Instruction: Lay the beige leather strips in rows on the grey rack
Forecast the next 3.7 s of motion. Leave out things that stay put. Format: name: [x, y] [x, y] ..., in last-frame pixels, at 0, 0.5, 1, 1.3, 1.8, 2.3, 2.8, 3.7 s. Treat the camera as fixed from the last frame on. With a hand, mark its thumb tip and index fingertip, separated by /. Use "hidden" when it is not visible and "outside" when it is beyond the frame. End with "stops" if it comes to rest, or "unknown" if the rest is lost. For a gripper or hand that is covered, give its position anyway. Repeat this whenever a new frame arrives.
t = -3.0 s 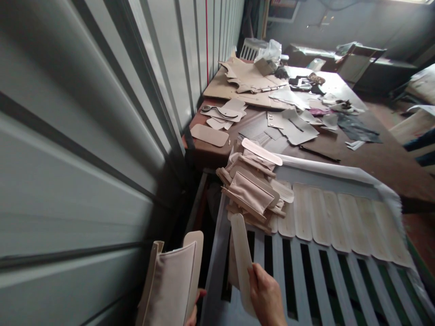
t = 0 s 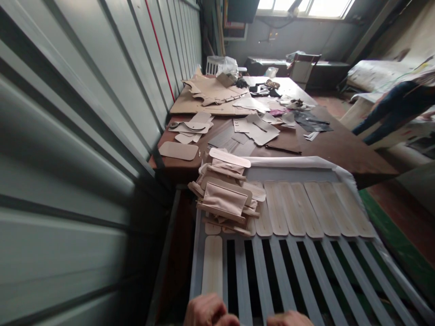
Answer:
beige leather strip with fabric pocket: hidden hidden [252, 287] [244, 297] [237, 275] [236, 283] stops

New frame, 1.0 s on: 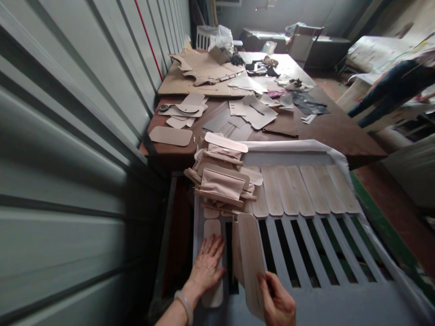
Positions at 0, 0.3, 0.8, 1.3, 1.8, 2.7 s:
beige leather strip with fabric pocket: [251, 263] [244, 271] [237, 253] [236, 260] stops
left hand: [221, 271]/[226, 243] [222, 271]/[226, 243] [223, 266]/[228, 244] [225, 264]/[228, 244] [225, 265]/[229, 244] [231, 271]/[231, 245]
right hand: [261, 278]/[258, 279] [252, 283]/[251, 290] [244, 264]/[246, 273] [241, 262]/[246, 271] [241, 264]/[246, 275] [242, 267]/[248, 273]

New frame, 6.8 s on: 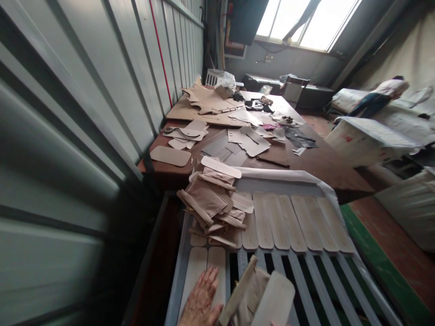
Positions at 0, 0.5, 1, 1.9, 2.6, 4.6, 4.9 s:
beige leather strip with fabric pocket: hidden hidden [256, 298] [246, 295] [247, 300] [263, 266] [263, 266]
left hand: [218, 304]/[221, 278] [219, 304]/[224, 280] [219, 302]/[225, 280] [224, 301]/[230, 278] [229, 306]/[232, 277] [232, 292]/[236, 267] [231, 286]/[237, 264]

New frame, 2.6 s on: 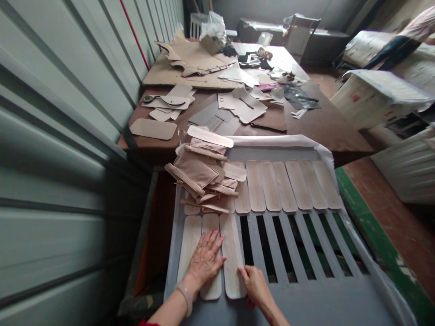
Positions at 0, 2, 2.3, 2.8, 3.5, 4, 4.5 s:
beige leather strip with fabric pocket: [232, 255] [232, 243] stops
left hand: [222, 259]/[224, 237] [226, 248]/[229, 229] [225, 244]/[229, 226] [227, 240]/[228, 221] [223, 239]/[226, 219] [226, 240]/[228, 220] [228, 269]/[230, 243]
right hand: [242, 268]/[239, 282] [237, 211]/[235, 214] [236, 212]/[236, 216] [234, 212]/[233, 214] [236, 210]/[234, 213] [236, 226]/[236, 222] [236, 265]/[236, 248]

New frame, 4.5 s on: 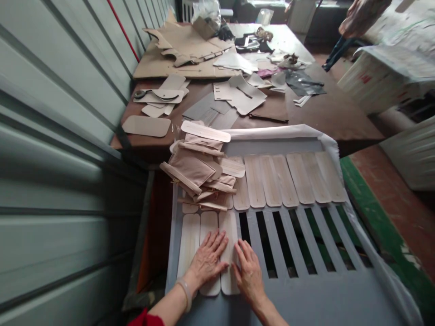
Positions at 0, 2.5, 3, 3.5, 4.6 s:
beige leather strip with fabric pocket: [190, 171] [306, 297] [295, 262] hidden hidden
right hand: [235, 262]/[235, 245] outside/[324, 310] unknown

